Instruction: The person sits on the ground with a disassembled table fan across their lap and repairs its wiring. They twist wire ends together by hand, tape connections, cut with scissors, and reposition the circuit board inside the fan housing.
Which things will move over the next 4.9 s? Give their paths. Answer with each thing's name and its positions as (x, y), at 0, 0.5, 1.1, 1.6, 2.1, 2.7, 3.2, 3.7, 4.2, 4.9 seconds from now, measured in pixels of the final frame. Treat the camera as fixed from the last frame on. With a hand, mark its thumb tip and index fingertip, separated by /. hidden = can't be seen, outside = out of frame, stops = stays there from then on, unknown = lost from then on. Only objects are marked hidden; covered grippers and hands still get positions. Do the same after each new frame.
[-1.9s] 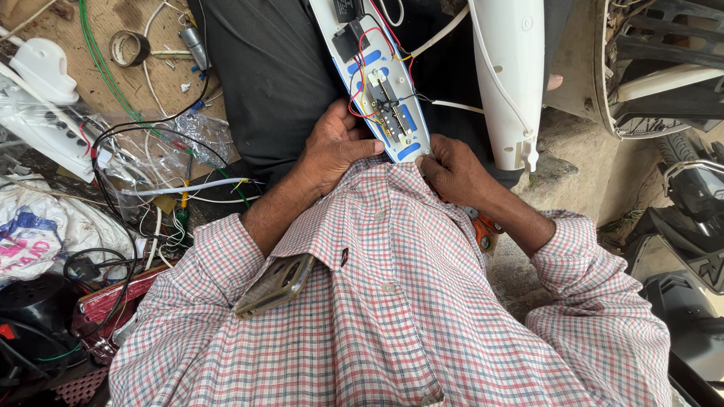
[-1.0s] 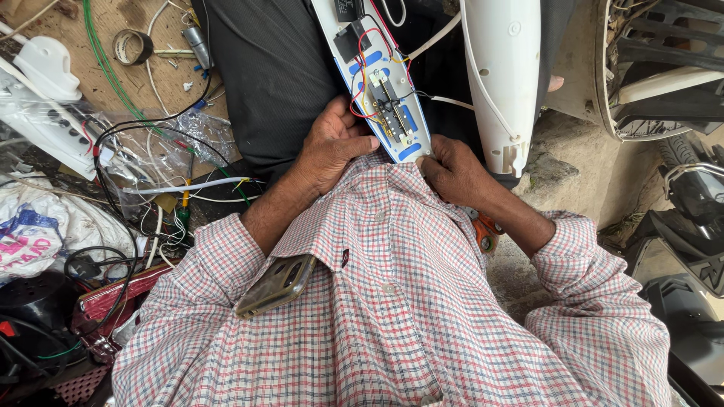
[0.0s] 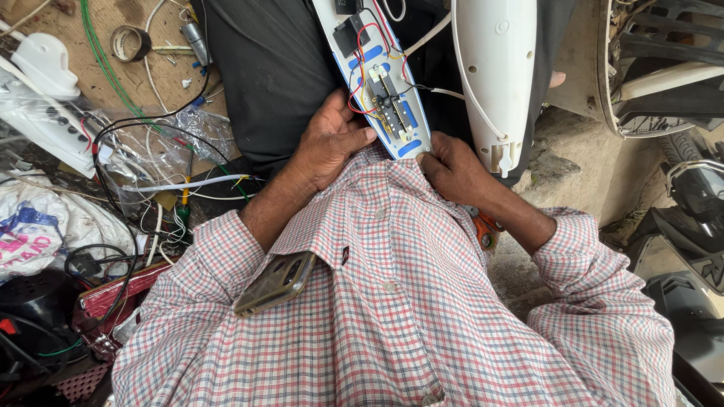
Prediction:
white and blue fan switch panel: (371, 61) (365, 36) (360, 37) (340, 18) (335, 23) (340, 16) (338, 11) (352, 38) (358, 45) (359, 50)
left hand: (375, 132)/(368, 85) (369, 116)/(362, 68) (364, 120)/(361, 69) (344, 105)/(341, 55) (340, 112)/(338, 60) (345, 105)/(341, 49) (345, 103)/(341, 50) (356, 125)/(352, 74) (363, 131)/(358, 77) (364, 134)/(360, 87)
right hand: (422, 157)/(420, 159) (423, 148)/(425, 152) (417, 149)/(422, 148) (403, 141)/(405, 133) (400, 146)/(404, 144) (404, 139)/(408, 137) (405, 139)/(408, 139) (412, 157)/(416, 158) (417, 161)/(421, 161) (419, 165)/(419, 166)

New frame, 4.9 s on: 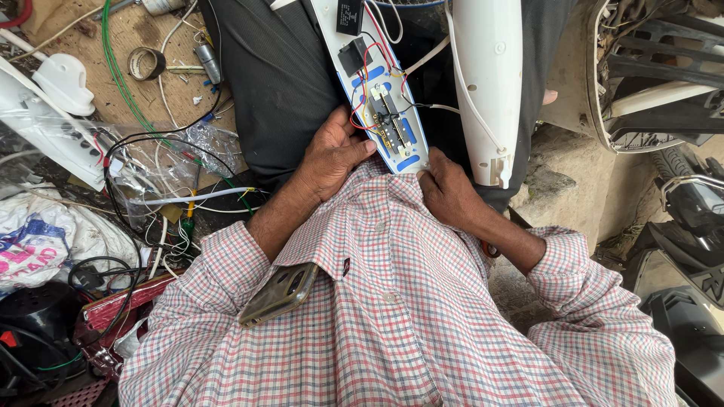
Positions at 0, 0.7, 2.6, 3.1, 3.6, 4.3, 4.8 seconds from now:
white and blue fan switch panel: (370, 72) (372, 78) (364, 122) (362, 120) (362, 109) (377, 104) (377, 104)
right hand: (423, 173)/(423, 174) (423, 176)/(423, 177) (418, 196)/(421, 196) (417, 193)/(419, 191) (418, 194)/(420, 191) (447, 202)/(445, 167) (494, 196)/(498, 174)

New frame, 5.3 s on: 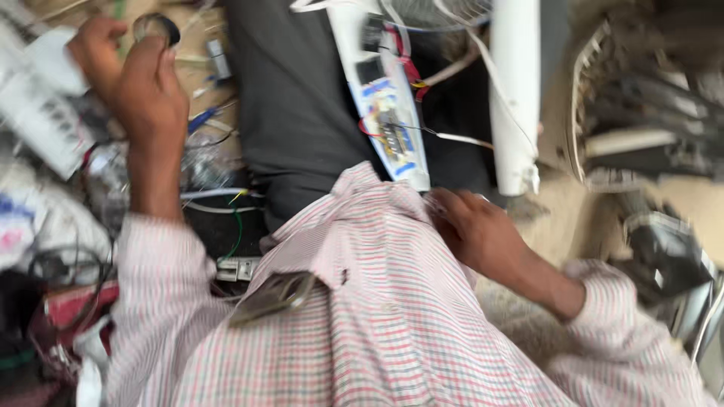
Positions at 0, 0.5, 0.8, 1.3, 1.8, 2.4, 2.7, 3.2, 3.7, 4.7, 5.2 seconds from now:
roll of black electrical tape: (156, 31) (416, 128) (406, 155) (439, 209) hidden hidden hidden (461, 136) (461, 136) hidden hidden
bunch of red and yellow fan wires: (409, 70) (409, 70) (409, 70) (409, 70) (409, 70) (409, 70) (409, 70) (409, 70) (415, 79) (467, 103) (479, 105)
short strip of black tape: hidden hidden hidden (409, 216) (403, 256) (389, 353) (432, 161) (489, 152) (526, 115) (493, 97) (497, 93)
left hand: (164, 38)/(154, 30) (385, 132)/(388, 111) (408, 138)/(401, 128) (399, 223)/(389, 209) outside outside/(357, 315) (417, 273)/(405, 193) (422, 123)/(425, 90) (392, 49)/(393, 48) (453, 90)/(454, 92) (474, 109)/(481, 91)
right hand: (444, 218)/(443, 193) (405, 160)/(416, 139) (412, 169)/(417, 132) (462, 217)/(448, 202) outside (454, 260)/(439, 225) (440, 235)/(421, 189) (492, 168)/(490, 168) (521, 127)/(527, 118) (493, 105)/(504, 93) (496, 106)/(503, 90)

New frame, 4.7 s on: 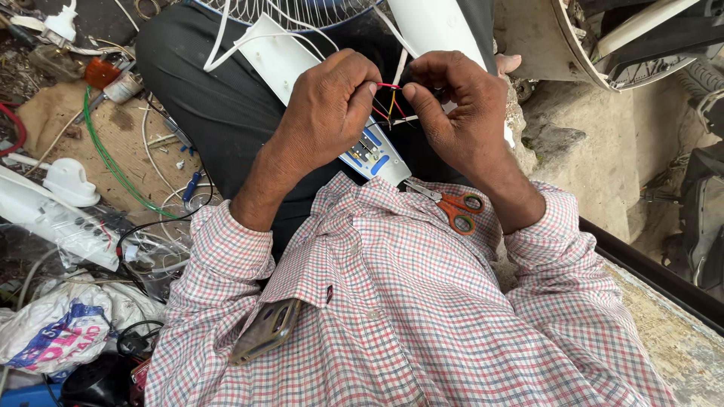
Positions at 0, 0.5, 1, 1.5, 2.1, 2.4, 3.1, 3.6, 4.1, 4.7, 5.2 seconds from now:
bunch of red and yellow fan wires: (388, 90) (400, 88) (414, 80) (413, 73) (413, 74) (415, 77) (411, 81) (410, 80) (401, 85) (398, 83) (398, 90)
short strip of black tape: (407, 77) (409, 72) (441, 52) (423, 63) (422, 65) (419, 95) (419, 86) (420, 88) (409, 86) (405, 86) (402, 90)
left hand: (370, 84)/(372, 86) (398, 93)/(394, 76) (413, 80)/(408, 75) (411, 74)/(406, 62) (407, 76)/(410, 55) (409, 74)/(411, 67) (400, 84)/(402, 71) (397, 78)/(400, 74) (387, 86)/(387, 83) (386, 78)/(387, 77) (385, 89)/(389, 84)
right hand: (410, 84)/(416, 69) (415, 84)/(414, 66) (445, 64)/(450, 42) (426, 81)/(446, 52) (419, 77)/(431, 51) (426, 77)/(435, 57) (432, 60)/(442, 56) (434, 85)/(431, 87) (417, 76)/(421, 86) (414, 89)/(421, 78) (397, 99)/(407, 86)

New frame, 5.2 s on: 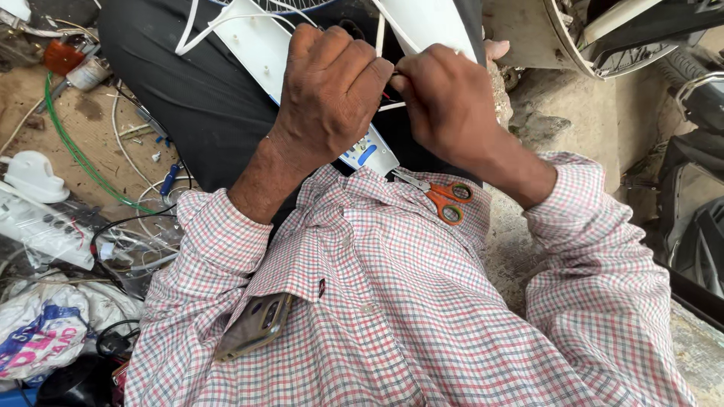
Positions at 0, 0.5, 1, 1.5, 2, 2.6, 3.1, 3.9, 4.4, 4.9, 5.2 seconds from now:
roll of black electrical tape: hidden hidden hidden hidden (359, 55) (369, 67) (359, 59) (359, 159) hidden hidden hidden
bunch of red and yellow fan wires: (393, 71) (382, 66) (345, 68) (334, 62) (334, 63) hidden hidden (334, 64) stops
short strip of black tape: (397, 71) (386, 63) (358, 52) (343, 58) (335, 56) hidden hidden hidden hidden hidden hidden
left hand: (378, 71)/(383, 65) (383, 66)/(384, 42) (359, 61)/(354, 52) (343, 65)/(339, 63) (334, 62)/(332, 43) (356, 91)/(355, 47) (366, 115)/(365, 61) (305, 121)/(314, 105) outside outside (287, 311)/(316, 296)
right hand: (391, 81)/(401, 68) (396, 69)/(402, 72) (390, 115)/(381, 85) (323, 50)/(324, 34) (362, 74)/(366, 57) (390, 90)/(367, 100) (406, 92)/(366, 84) (379, 219)/(401, 158) (550, 397)/(527, 314) (505, 369)/(492, 324) (422, 205)/(428, 188)

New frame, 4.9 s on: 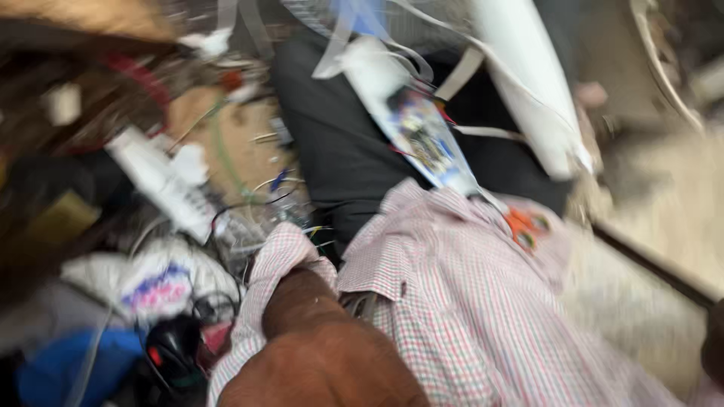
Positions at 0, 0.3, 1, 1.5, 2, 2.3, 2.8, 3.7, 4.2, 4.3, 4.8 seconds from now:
bunch of red and yellow fan wires: (438, 111) (438, 111) (438, 111) (438, 111) (450, 119) (484, 115) (506, 113) (498, 96) (503, 87) (504, 87) (495, 88)
short strip of black tape: hidden hidden hidden hidden hidden (493, 104) (519, 103) (506, 88) (532, 63) (509, 77) (518, 101)
left hand: outside (393, 288)/(419, 280) (421, 184)/(436, 180) (429, 215)/(467, 204) (435, 133)/(448, 101) (474, 141)/(476, 105) (497, 114)/(499, 107) (497, 106)/(491, 105) (500, 96)/(496, 88) (502, 95)/(497, 89) (496, 93)/(495, 88)
right hand: (593, 400)/(581, 352) (500, 243)/(508, 227) (496, 226)/(498, 193) (460, 218)/(455, 214) (458, 128)/(465, 115) (495, 117)/(500, 124) (518, 112)/(516, 124) (512, 101)/(516, 95) (530, 78)/(543, 62) (518, 85)/(537, 62) (518, 113)/(543, 65)

